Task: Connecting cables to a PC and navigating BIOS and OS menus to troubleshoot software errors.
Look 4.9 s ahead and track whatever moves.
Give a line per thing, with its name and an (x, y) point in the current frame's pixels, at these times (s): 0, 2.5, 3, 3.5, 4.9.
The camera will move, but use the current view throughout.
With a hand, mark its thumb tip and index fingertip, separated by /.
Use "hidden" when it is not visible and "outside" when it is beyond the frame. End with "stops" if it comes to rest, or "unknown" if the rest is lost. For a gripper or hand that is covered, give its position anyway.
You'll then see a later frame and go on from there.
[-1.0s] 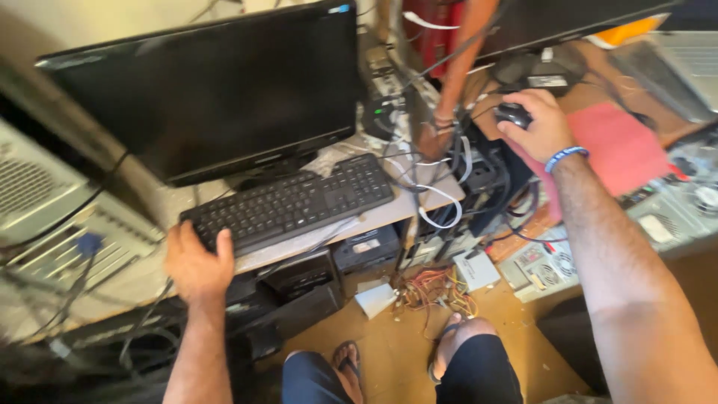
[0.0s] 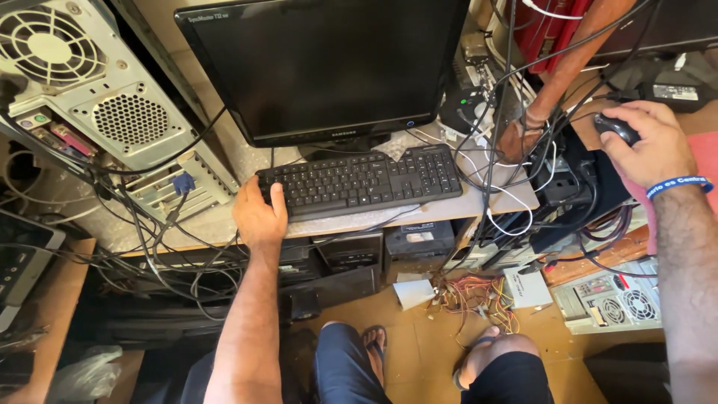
left hand: (276, 182)/(255, 175) (278, 181)/(261, 178) (283, 184)/(259, 173) (298, 195)/(276, 170) (313, 185)/(291, 168)

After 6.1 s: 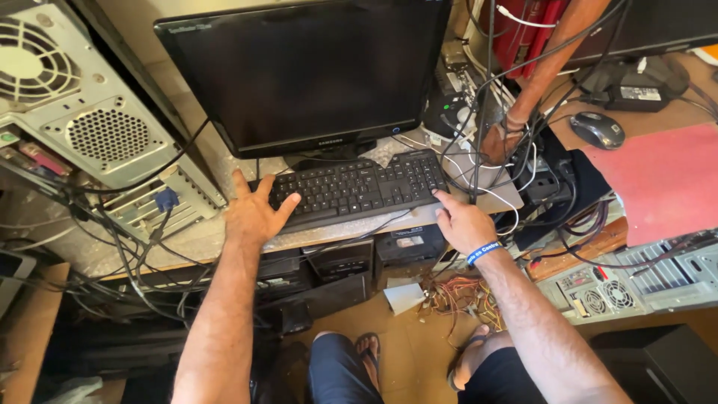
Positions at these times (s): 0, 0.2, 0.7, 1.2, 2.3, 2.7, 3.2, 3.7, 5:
left hand: (296, 196)/(273, 183) (298, 195)/(275, 183) (299, 197)/(270, 177) (298, 200)/(272, 181) (280, 197)/(251, 182) stops
right hand: (438, 214)/(433, 195) (439, 214)/(434, 194) (439, 214)/(434, 189) (433, 217)/(435, 187) (430, 218)/(433, 190) (414, 226)/(405, 197) (424, 220)/(428, 192) (430, 215)/(446, 186) (407, 202)/(446, 185)

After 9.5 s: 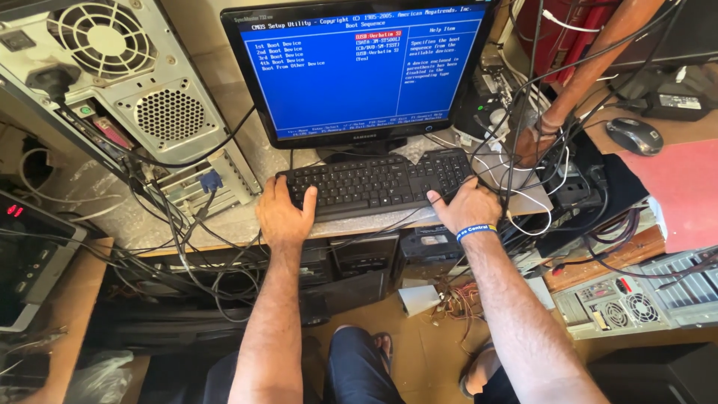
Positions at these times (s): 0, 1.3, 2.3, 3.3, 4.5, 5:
left hand: (314, 188)/(284, 176) (394, 215)/(379, 158) (394, 219)/(380, 161) (394, 219)/(373, 168) stops

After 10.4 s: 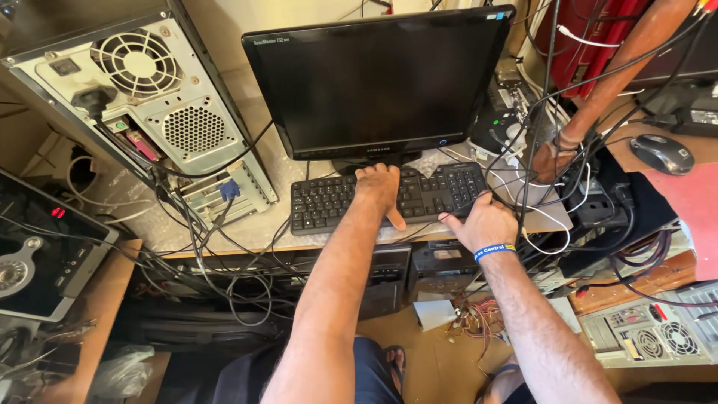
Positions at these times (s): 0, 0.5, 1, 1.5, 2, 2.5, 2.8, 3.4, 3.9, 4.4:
left hand: (402, 230)/(389, 174) (401, 231)/(388, 174) (397, 229)/(388, 174) (397, 226)/(390, 172) (393, 215)/(389, 173) (401, 229)/(389, 171) stops

